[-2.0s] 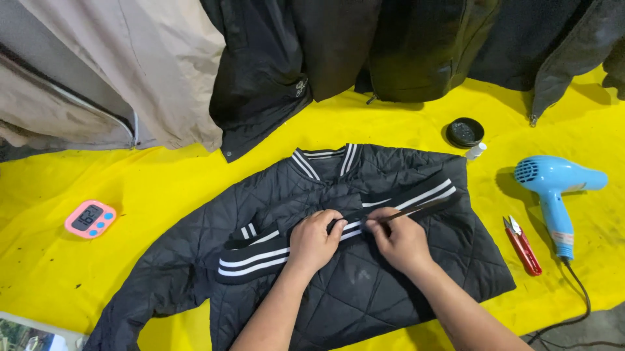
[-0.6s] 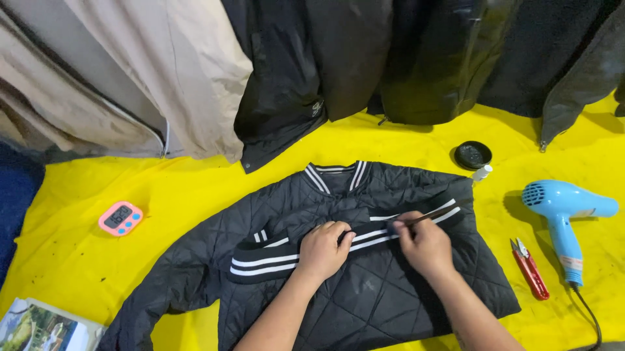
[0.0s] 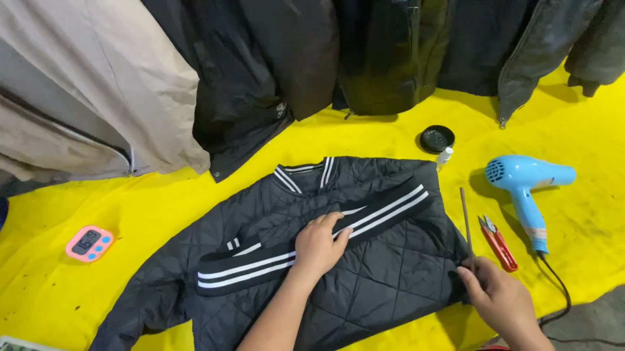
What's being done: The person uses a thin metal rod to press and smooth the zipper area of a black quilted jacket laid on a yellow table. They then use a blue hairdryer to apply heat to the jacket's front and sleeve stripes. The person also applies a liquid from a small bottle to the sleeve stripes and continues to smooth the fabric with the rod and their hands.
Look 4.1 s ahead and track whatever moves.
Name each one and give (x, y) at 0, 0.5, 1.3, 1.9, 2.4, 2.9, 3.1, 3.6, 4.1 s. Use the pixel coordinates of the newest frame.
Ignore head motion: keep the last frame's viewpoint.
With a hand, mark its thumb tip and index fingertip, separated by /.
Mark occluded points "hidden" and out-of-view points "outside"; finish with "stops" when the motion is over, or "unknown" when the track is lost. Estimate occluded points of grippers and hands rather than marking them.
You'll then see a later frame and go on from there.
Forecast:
small clear spray bottle: (444, 158) (444, 158) (452, 154) (433, 197) (429, 205) (379, 225) (344, 236) (380, 223) (429, 199)
left hand: (349, 230)/(342, 215) (344, 232)/(337, 223) (336, 231)/(336, 226) (331, 225)/(335, 223) (330, 224)/(333, 217) (298, 203)/(308, 200) (289, 203)/(299, 200) stops
right hand: (460, 271)/(465, 272) (477, 260)/(482, 256) (438, 159)/(446, 150) (424, 205)/(429, 177) (418, 210)/(419, 188) (373, 226)/(367, 210) (341, 235)/(332, 223) (373, 223)/(369, 208) (428, 202)/(425, 178)

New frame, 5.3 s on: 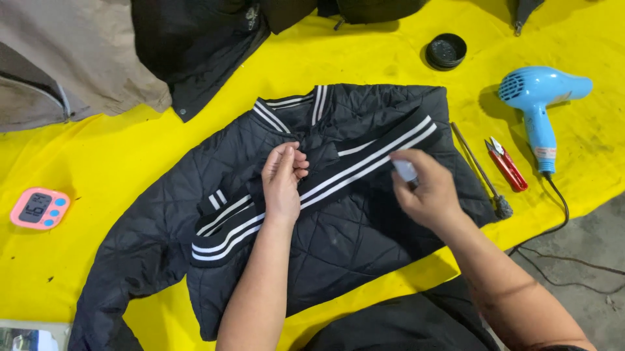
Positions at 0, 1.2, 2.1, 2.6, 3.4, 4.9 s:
thin metal rod with cloth tip: (478, 168) (478, 168) (478, 168) (478, 168) (512, 139) (376, 177)
small clear spray bottle: (405, 171) hidden (462, 69) (458, 76) stops
left hand: (290, 148)/(297, 145) (305, 156)/(312, 150) (310, 157)/(314, 152) (314, 159)/(318, 153) (326, 168)/(329, 165) (321, 174)/(330, 168)
right hand: (394, 176)/(390, 154) (456, 72)/(455, 76) (450, 74)/(471, 52) (463, 144)/(481, 135) (524, 125)/(529, 130) (343, 189)/(344, 178)

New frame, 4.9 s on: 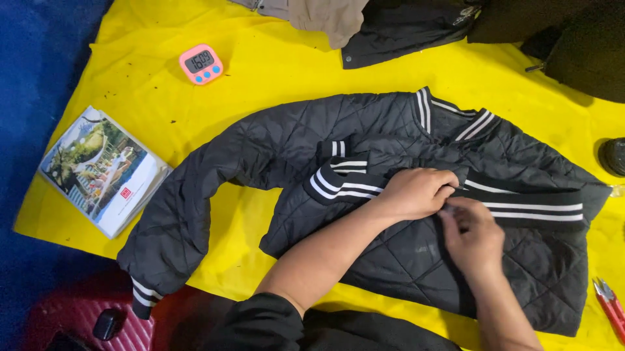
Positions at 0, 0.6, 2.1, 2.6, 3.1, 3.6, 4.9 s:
thin metal rod with cloth tip: (478, 222) (507, 198) (609, 203) outside (606, 203) (591, 208) outside
black quilted jacket with white stripes: (420, 210) (411, 206) (409, 199) (406, 199) (409, 201) (410, 202) (423, 202)
left hand: (447, 188)/(455, 188) (449, 184)/(454, 187) (447, 178)/(457, 174) (448, 182)/(456, 177) stops
right hand: (447, 213)/(454, 204) (455, 201)/(464, 194) (515, 194)/(521, 194) (549, 196)/(557, 194) (521, 196)/(529, 193) (511, 202)/(521, 198) (559, 204)/(568, 202)

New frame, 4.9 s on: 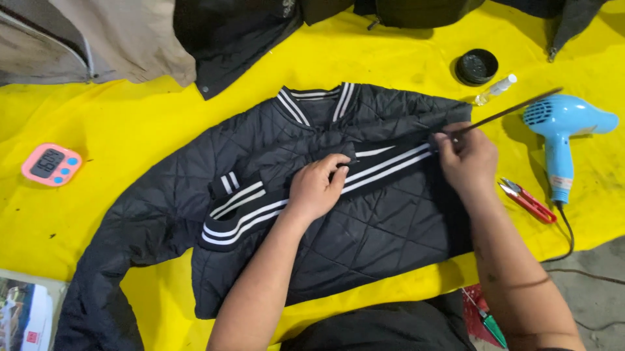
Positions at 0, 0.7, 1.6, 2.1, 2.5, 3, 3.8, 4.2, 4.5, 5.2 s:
thin metal rod with cloth tip: (498, 115) (416, 166) (443, 124) (404, 123) (386, 153) (462, 143) (457, 140) (453, 140) (388, 166) (366, 147)
black quilted jacket with white stripes: (327, 195) (329, 194) (331, 196) (331, 192) (328, 195) (325, 191) (320, 193) (314, 196) (321, 185) (312, 191)
left hand: (345, 168)/(348, 158) (349, 183)/(346, 176) (353, 185)/(346, 179) (348, 174)/(341, 175) (317, 152)/(321, 147) (320, 151)/(324, 147) (350, 218)/(339, 183) (240, 206)/(197, 189) (244, 238)/(200, 222) (243, 239)/(221, 224)
right hand: (437, 139)/(443, 134) (369, 167)/(368, 160) (387, 147)/(389, 141) (362, 160)/(366, 155) (334, 181)/(337, 174) (396, 159)/(402, 157) (408, 149)/(412, 148) (404, 150)/(409, 149) (336, 199)/(339, 188) (321, 175)/(326, 167)

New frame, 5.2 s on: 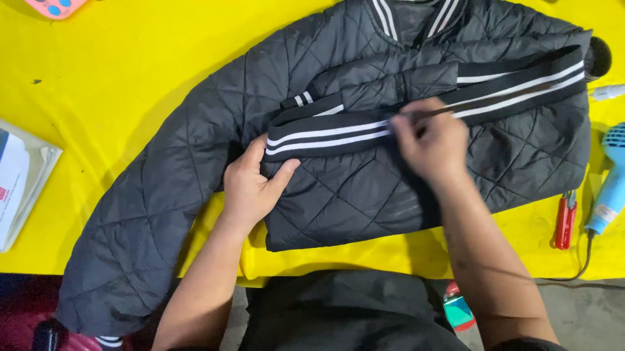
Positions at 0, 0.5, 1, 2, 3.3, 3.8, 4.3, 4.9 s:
thin metal rod with cloth tip: (474, 101) (421, 136) (461, 111) (574, 101) (469, 137) (475, 119) (459, 136) (483, 132)
left hand: (297, 161)/(276, 136) (299, 161)/(280, 146) (298, 160)/(280, 147) (299, 165)/(280, 152) (291, 155)/(283, 156) (279, 148)/(275, 172) (281, 149)/(273, 174) (284, 131)/(283, 149)
right hand: (399, 118)/(408, 110) (353, 137)/(361, 128) (373, 125)/(379, 117) (482, 101)/(485, 118) (372, 127)/(380, 123) (397, 121)/(406, 117) (382, 132)/(390, 125) (399, 128)/(406, 123)

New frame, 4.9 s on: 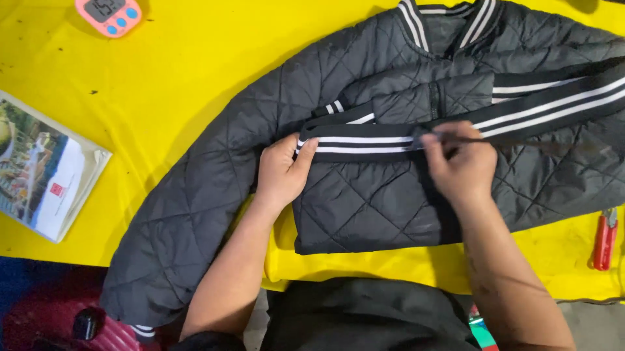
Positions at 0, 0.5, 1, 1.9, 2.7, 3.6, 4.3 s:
thin metal rod with cloth tip: (513, 143) (377, 168) (371, 180) (479, 152) (424, 154) (588, 113) (558, 124)
left hand: (314, 137)/(311, 154) (311, 140)/(308, 153) (303, 139)/(299, 162) (305, 138)/(302, 160) (307, 138)/(301, 161) (304, 138)/(300, 157) (319, 147)/(310, 153)
right hand: (425, 137)/(433, 133) (324, 163)/(329, 156) (320, 171)/(324, 165) (403, 140)/(406, 138) (373, 162)/(381, 154) (493, 127)/(505, 120) (468, 134)/(481, 127)

